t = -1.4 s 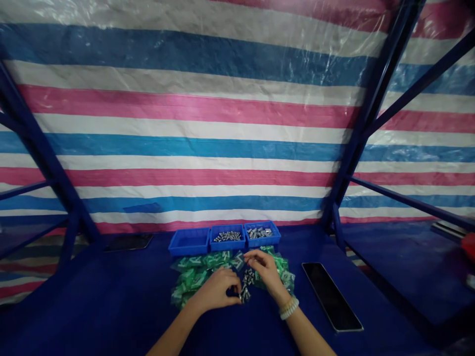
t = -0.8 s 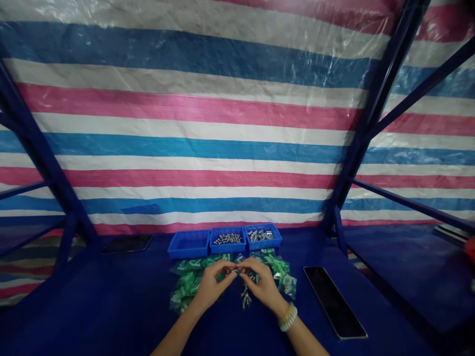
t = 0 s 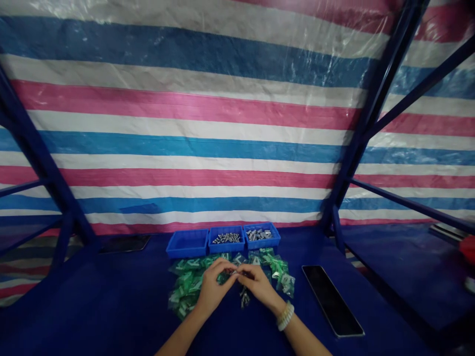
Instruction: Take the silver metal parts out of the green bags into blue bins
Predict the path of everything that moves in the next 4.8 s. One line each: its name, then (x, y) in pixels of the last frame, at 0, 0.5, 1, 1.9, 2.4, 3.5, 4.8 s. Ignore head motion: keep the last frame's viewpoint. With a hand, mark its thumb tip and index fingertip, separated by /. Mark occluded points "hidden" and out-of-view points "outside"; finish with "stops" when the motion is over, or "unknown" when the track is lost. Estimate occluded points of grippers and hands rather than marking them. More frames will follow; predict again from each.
small silver metal part: hidden hidden hidden (238, 272) (237, 259) hidden hidden
left hand: (236, 274)/(237, 272) (236, 257)/(239, 255) (242, 295)/(243, 295) (240, 275)/(237, 273) (236, 260)/(237, 258) (240, 281)/(250, 277) (236, 257)/(237, 253)
right hand: (236, 275)/(233, 278) (249, 260)/(245, 259) (251, 258)/(248, 259) (241, 270)/(239, 273) (244, 273)/(238, 266) (251, 259)/(248, 258) (242, 267)/(237, 266)

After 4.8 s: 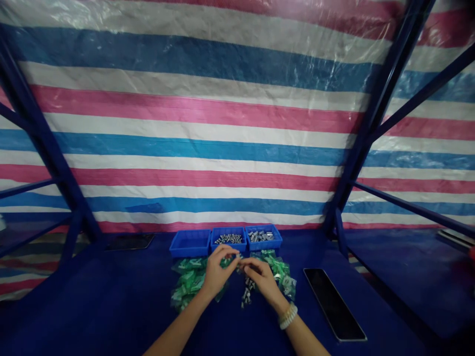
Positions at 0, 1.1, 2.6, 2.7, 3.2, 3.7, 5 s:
left hand: (238, 256)/(240, 253) (236, 269)/(233, 268) (244, 279)/(248, 279) (245, 281)/(250, 280) (240, 264)/(244, 262) (244, 273)/(243, 266) (243, 275)/(248, 273)
right hand: (244, 267)/(239, 265) (243, 271)/(238, 265) (257, 256)/(252, 255) (256, 256)/(251, 255) (253, 260)/(248, 257) (247, 268)/(244, 268) (256, 256)/(252, 255)

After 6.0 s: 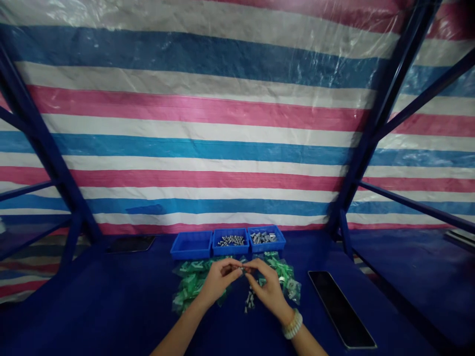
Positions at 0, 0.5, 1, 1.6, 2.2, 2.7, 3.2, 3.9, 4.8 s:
left hand: (243, 272)/(243, 268) (248, 283)/(245, 268) (245, 269)/(247, 266) (251, 286)/(256, 287) (243, 262)/(245, 260) (251, 274)/(246, 269) (244, 261)/(248, 258) (253, 280)/(259, 282) (242, 272)/(237, 270)
right hand: (249, 274)/(243, 268) (248, 273)/(245, 274) (248, 271)/(243, 275) (267, 256)/(264, 256) (253, 266)/(247, 263) (250, 268)/(248, 270) (257, 261)/(245, 268) (269, 252)/(260, 256) (247, 273)/(243, 272)

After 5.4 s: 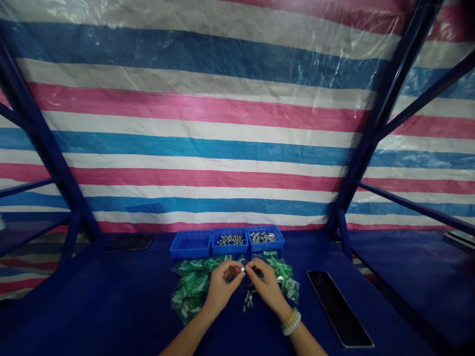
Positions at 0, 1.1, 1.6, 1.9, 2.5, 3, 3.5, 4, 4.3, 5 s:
small silver metal part: hidden (239, 270) (246, 266) (247, 266) (243, 261) hidden hidden hidden hidden hidden
left hand: (243, 273)/(243, 270) (245, 272)/(249, 272) (248, 270)/(244, 266) (250, 271)/(246, 265) (247, 262)/(248, 259) (242, 276)/(244, 274) (239, 290)/(248, 284) (231, 285)/(237, 286) (237, 274)/(239, 273) (243, 276)/(240, 273)
right hand: (246, 268)/(244, 274) (260, 256)/(254, 256) (250, 268)/(246, 266) (251, 266)/(248, 266) (248, 274)/(243, 267) (260, 258)/(258, 254) (260, 257)/(258, 255) (250, 269)/(243, 266) (248, 272)/(241, 266) (245, 271)/(242, 274)

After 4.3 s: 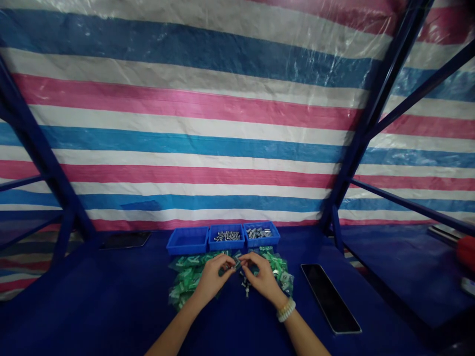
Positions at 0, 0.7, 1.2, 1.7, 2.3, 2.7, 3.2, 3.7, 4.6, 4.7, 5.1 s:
small silver metal part: hidden hidden hidden (240, 277) (240, 262) (241, 263) (232, 231) hidden hidden hidden hidden
left hand: (234, 269)/(236, 268) (240, 270)/(237, 268) (235, 237)/(235, 229) (238, 275)/(243, 276) (238, 265)/(239, 263) (242, 265)/(242, 262) (231, 234)/(235, 229) (242, 287)/(246, 284) (241, 267)/(240, 263) (241, 265)/(240, 263) (239, 258)/(241, 257)
right hand: (244, 266)/(237, 261) (241, 266)/(239, 269) (248, 259)/(244, 258) (251, 257)/(247, 256) (243, 266)/(240, 264) (244, 262)/(242, 265) (246, 261)/(242, 258) (252, 257)/(250, 254) (245, 261)/(243, 263) (245, 261)/(243, 263) (242, 270)/(238, 266)

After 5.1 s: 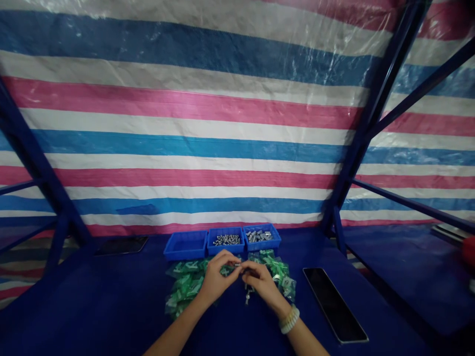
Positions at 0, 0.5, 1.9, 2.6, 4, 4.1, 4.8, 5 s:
small silver metal part: hidden hidden hidden (248, 294) (241, 268) (240, 263) hidden hidden
small silver metal part: hidden hidden hidden hidden hidden hidden (245, 286) (237, 271)
left hand: (238, 264)/(241, 262) (245, 285)/(251, 283) (241, 273)/(240, 271) (249, 306)/(249, 295) (240, 269)/(241, 268) (236, 258)/(238, 256) (242, 288)/(249, 284) (236, 273)/(241, 271)
right hand: (242, 277)/(238, 272) (256, 263)/(251, 259) (241, 271)/(237, 272) (255, 259)/(252, 258) (242, 267)/(237, 272) (244, 265)/(238, 267) (256, 257)/(251, 258) (252, 260)/(248, 261)

